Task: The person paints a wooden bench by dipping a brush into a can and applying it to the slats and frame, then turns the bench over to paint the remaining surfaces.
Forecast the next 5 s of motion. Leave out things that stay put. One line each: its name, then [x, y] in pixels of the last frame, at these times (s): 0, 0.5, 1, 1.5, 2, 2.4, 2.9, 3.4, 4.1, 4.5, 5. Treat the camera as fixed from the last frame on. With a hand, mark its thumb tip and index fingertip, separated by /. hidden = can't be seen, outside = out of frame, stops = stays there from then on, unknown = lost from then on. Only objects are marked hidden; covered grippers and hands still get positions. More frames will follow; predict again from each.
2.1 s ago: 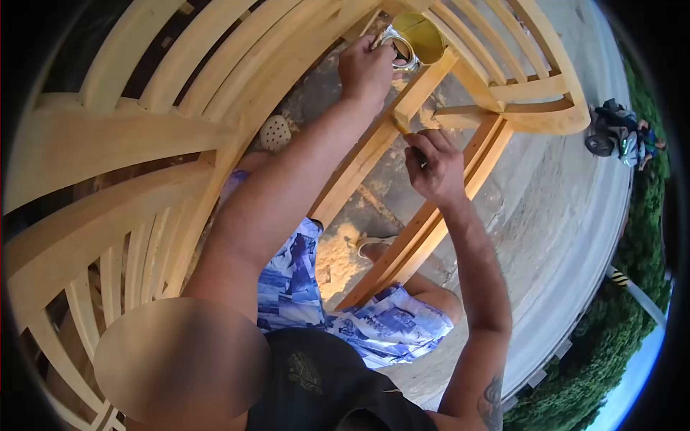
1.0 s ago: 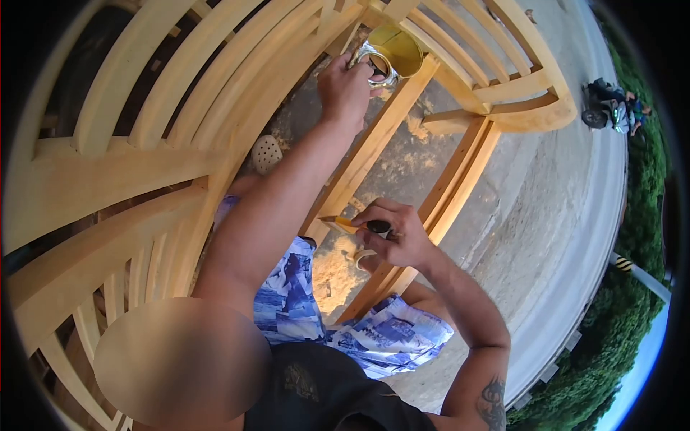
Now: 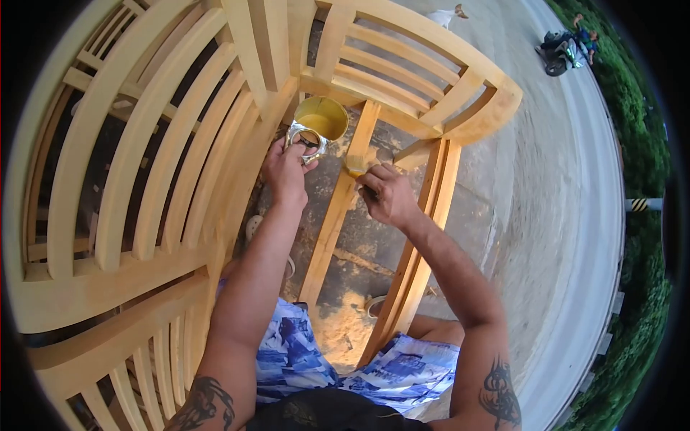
yellow paint can with metal handle: [319, 121] [331, 131] [327, 132] [325, 138] [326, 136] [325, 136] [326, 136] [330, 137] [324, 133] stops
paintbrush with orange and black handle: [360, 175] [437, 232] [422, 171] [394, 141] [396, 139] [401, 136] [396, 145] [364, 220] [375, 178] [391, 158] [374, 242]
right hand: [366, 192]/[363, 183] [455, 236]/[450, 234] [437, 173]/[432, 175] [405, 148]/[398, 147] [408, 145]/[400, 145] [410, 144]/[401, 142] [407, 155]/[400, 152] [381, 227]/[374, 226] [392, 170]/[387, 176] [404, 162]/[395, 162] [387, 228]/[381, 241]

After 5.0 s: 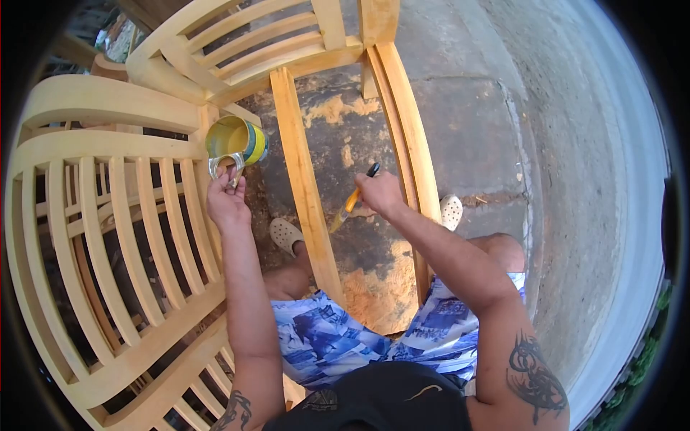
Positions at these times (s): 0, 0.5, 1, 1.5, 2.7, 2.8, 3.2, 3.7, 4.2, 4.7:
paintbrush with orange and black handle: [353, 199] [324, 81] [338, 176] [330, 100] [327, 141] [336, 167] [316, 95] [332, 114] [309, 89] [332, 175]
right hand: [357, 177]/[361, 194] [342, 74]/[333, 80] [358, 158]/[352, 169] [348, 91]/[341, 98] [342, 129]/[338, 137] [347, 146]/[349, 157] [333, 80]/[329, 88] [354, 109]/[349, 113] [320, 85]/[324, 89] [343, 161]/[349, 167]

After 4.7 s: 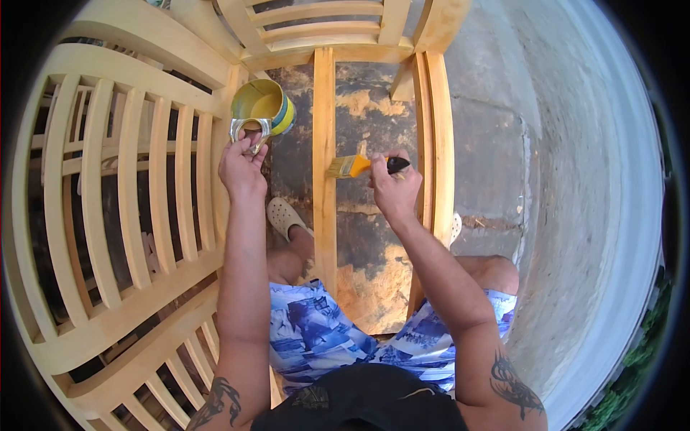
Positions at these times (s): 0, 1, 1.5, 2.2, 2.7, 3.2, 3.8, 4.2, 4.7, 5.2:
yellow paint can with metal handle: [262, 108] [268, 109] [271, 109] [270, 109] [271, 109] [271, 109] [272, 110] [277, 109] [269, 109] [263, 106]
paintbrush with orange and black handle: [361, 165] [358, 182] [363, 218] [358, 186] [368, 189] [368, 242] [364, 157] [361, 230] [360, 175] [371, 90]
right hand: [376, 154]/[379, 162] [378, 166]/[368, 180] [381, 205]/[374, 214] [380, 185]/[370, 189] [391, 186]/[383, 190] [384, 222]/[383, 234] [384, 155]/[373, 159] [377, 223]/[370, 229] [377, 166]/[372, 173] [416, 81]/[410, 82]

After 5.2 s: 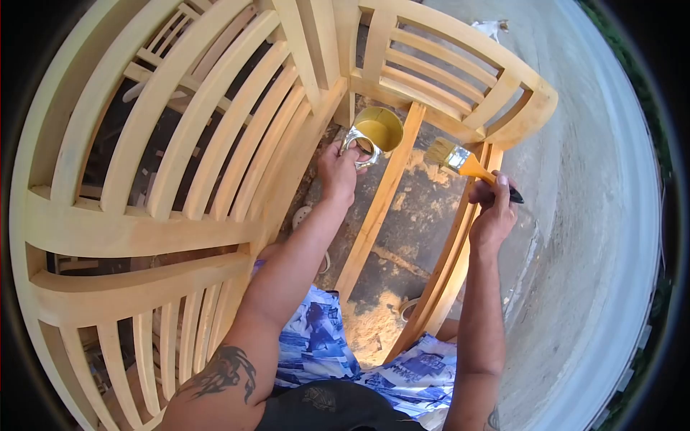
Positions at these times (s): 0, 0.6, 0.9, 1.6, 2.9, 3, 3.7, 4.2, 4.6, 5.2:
paintbrush with orange and black handle: [470, 166] [392, 133] [390, 130] [446, 122] [439, 140] [434, 124] [359, 84] [284, 38] [272, 40] [273, 45]
right hand: [503, 176]/[496, 173] [386, 133]/[390, 125] [393, 124]/[399, 120] [465, 116]/[463, 116] [482, 164]/[466, 148] [481, 156]/[465, 137] [401, 99]/[395, 89] [292, 26]/[307, 33] [277, 36]/[293, 39] [275, 42]/[293, 40]

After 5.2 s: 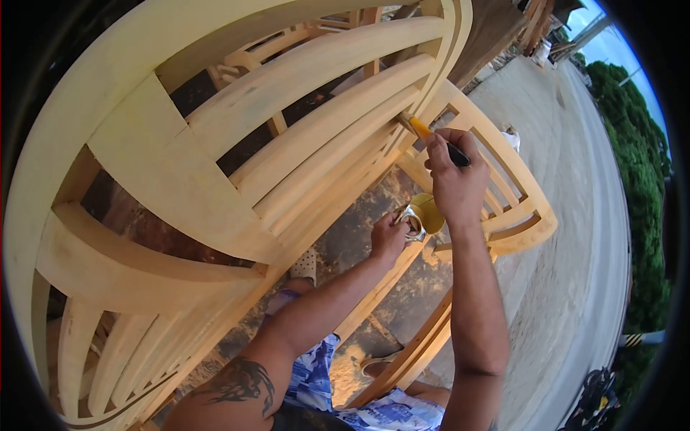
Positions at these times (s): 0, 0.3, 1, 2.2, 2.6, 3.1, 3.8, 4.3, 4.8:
paintbrush with orange and black handle: [424, 133] [414, 138] [363, 197] [345, 235] [350, 229] [333, 220] [358, 210] [383, 179] [401, 150]
right hand: [431, 135]/[437, 137] [425, 148]/[430, 149] [395, 195]/[387, 194] [371, 251]/[370, 232] [381, 245]/[374, 224] [362, 236]/[354, 218] [381, 234]/[376, 213] [409, 173]/[406, 165] [411, 155]/[418, 153]

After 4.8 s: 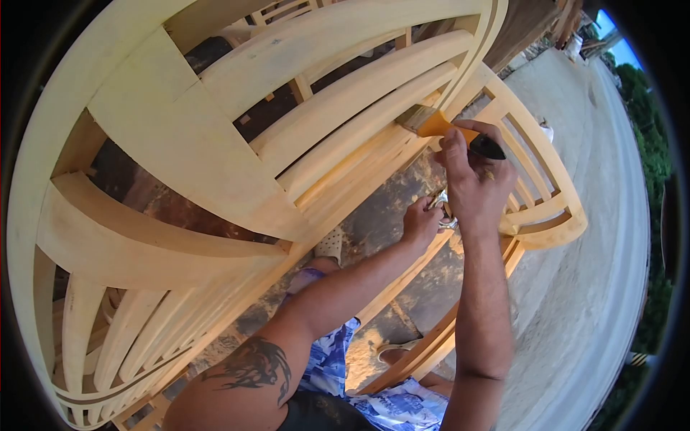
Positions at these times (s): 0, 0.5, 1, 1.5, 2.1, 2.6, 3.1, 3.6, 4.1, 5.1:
yellow paint can with metal handle: [445, 206] [455, 203] [459, 202] [466, 206] [475, 211] [480, 212] [467, 206] stops
paintbrush with orange and black handle: [440, 126] [460, 108] [471, 109] [435, 146] [444, 133] [455, 154] [448, 139] [459, 152] [438, 158] [431, 161]
left hand: [441, 203]/[443, 203] [440, 206]/[442, 208] [441, 210]/[442, 207] [443, 203]/[444, 203] [445, 205]/[444, 208] [447, 204]/[452, 200] [437, 210]/[442, 208] [431, 208]/[428, 203] [443, 214]/[445, 206] [441, 199]/[448, 201]
right hand: [450, 132]/[457, 131] [469, 111]/[477, 111] [484, 111]/[485, 114] [453, 143]/[454, 148] [472, 142]/[466, 153] [480, 162]/[469, 161] [474, 159]/[463, 156] [474, 167]/[461, 162] [469, 168]/[456, 165] [451, 181]/[446, 171]

